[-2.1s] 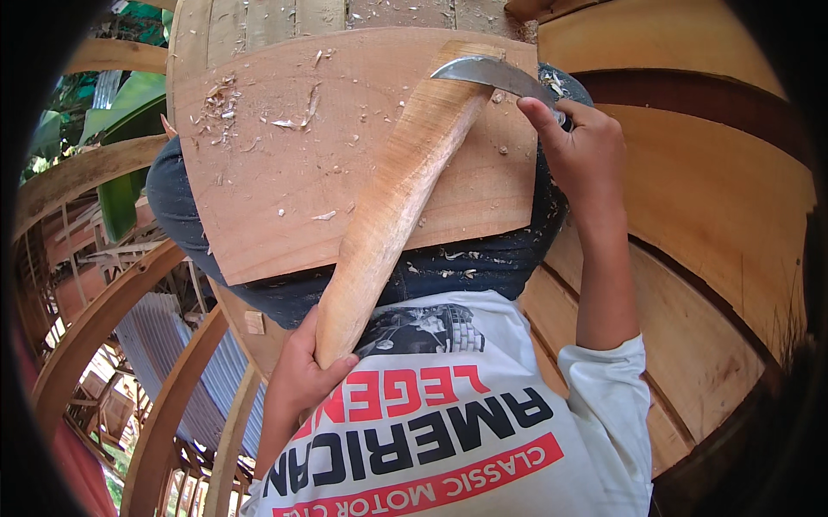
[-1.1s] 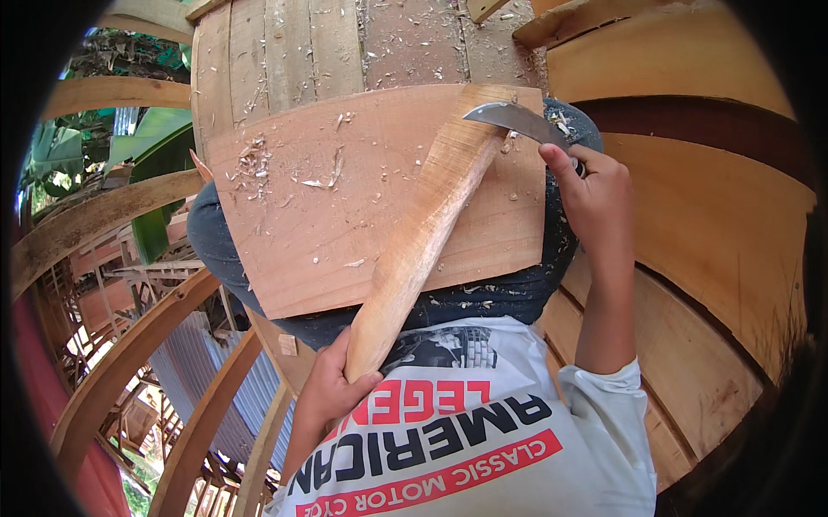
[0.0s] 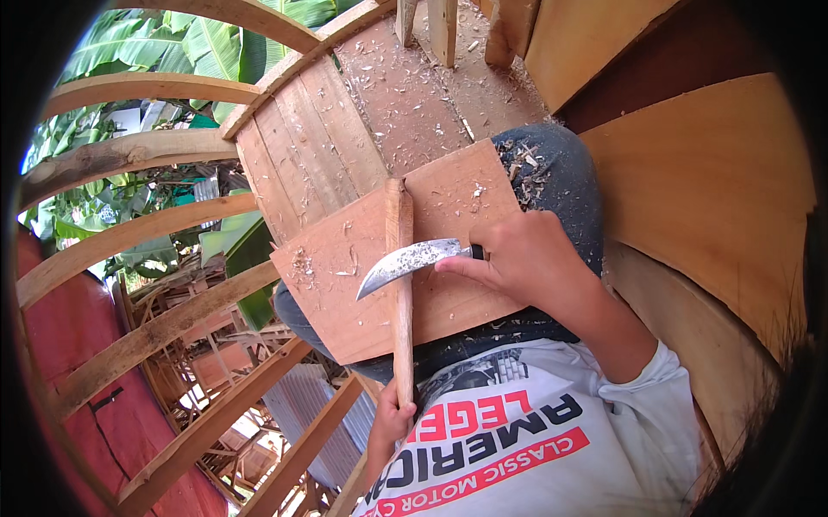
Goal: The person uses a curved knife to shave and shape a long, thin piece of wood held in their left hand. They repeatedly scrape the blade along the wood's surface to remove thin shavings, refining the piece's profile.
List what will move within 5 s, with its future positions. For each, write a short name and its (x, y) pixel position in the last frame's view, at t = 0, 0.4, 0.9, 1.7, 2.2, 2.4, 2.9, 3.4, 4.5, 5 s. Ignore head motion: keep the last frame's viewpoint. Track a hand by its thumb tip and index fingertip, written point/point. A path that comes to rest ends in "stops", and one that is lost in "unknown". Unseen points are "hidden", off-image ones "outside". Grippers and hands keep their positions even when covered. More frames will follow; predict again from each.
long pale wooden piece: (402, 292) (408, 292) (393, 314) (387, 293) (401, 289) (399, 291) (390, 305) (424, 292) (413, 267) (406, 270)
curved knife: (435, 252) (489, 149) (433, 202) (432, 265) (463, 197) (451, 216) (426, 282) (466, 247) (472, 202) (484, 259)
left hand: (411, 405)/(413, 383) (410, 408)/(413, 385) (362, 400)/(411, 390) (385, 402)/(376, 388) (384, 397)/(368, 383) (382, 397)/(367, 384) (376, 394)/(365, 382) (388, 391)/(380, 373) (418, 382)/(395, 371) (430, 379)/(405, 365)
right hand: (454, 235)/(499, 230) (495, 188)/(524, 193) (444, 232)/(467, 223) (461, 315)/(468, 295) (469, 280)/(460, 257) (481, 283)/(463, 259) (473, 304)/(456, 281) (518, 295)/(492, 262) (492, 279)/(492, 268) (490, 292)/(521, 298)

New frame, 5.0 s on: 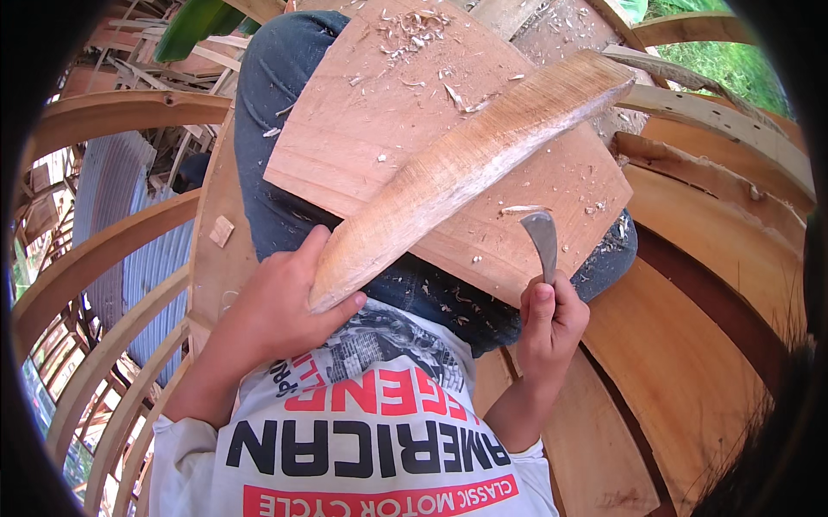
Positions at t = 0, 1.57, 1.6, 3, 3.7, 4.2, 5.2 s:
long pale wooden piece: (463, 168) (493, 207) (497, 207) (489, 209) (467, 209) (494, 205) (467, 232)
curved knife: (546, 248) (652, 206) (630, 224) (607, 203) (584, 213) (482, 224) (571, 206)
left hand: (361, 297)/(331, 251) (367, 316)/(358, 265) (368, 315)/(359, 265) (380, 309)/(356, 261) (366, 306)/(328, 252) (352, 310)/(340, 266) (342, 313)/(311, 290)
right hand: (530, 278)/(531, 304) (635, 223)/(617, 263) (618, 230)/(605, 270) (583, 225)/(585, 268) (571, 242)/(569, 280) (475, 250)/(510, 278) (564, 224)/(581, 269)

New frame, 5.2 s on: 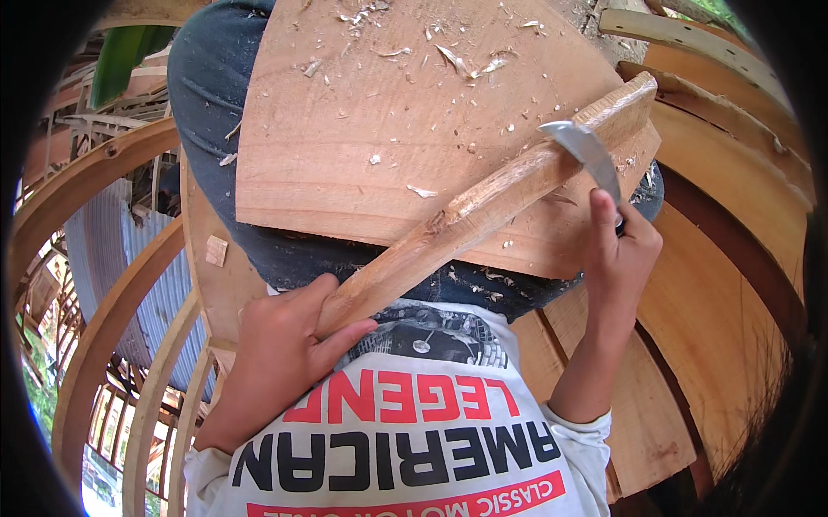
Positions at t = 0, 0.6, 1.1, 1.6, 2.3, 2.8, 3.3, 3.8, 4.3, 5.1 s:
long pale wooden piece: (486, 207) (494, 212) (486, 183) (491, 185) (588, 255) (545, 236) (512, 206) (514, 217) (507, 211) (530, 181)
curved knife: (595, 158) (578, 177) (628, 184) (589, 211) (656, 323) (654, 241) (604, 249) (611, 226) (620, 212) (701, 199)
left hand: (369, 328)/(329, 311) (378, 330)/(332, 318) (360, 316)/(331, 291) (353, 327)/(357, 281) (468, 391)/(461, 332) (438, 380)/(446, 337) (404, 366)/(399, 324) (405, 368)/(401, 331) (402, 378)/(395, 339) (410, 352)/(391, 292)
right hand: (593, 182)/(611, 224) (555, 205)/(596, 225) (627, 209)/(616, 237) (564, 249)/(563, 233) (654, 369)/(624, 296) (639, 271)/(660, 265) (611, 277)/(629, 265) (595, 248)/(650, 241) (604, 229)/(659, 229) (715, 253)/(652, 164)

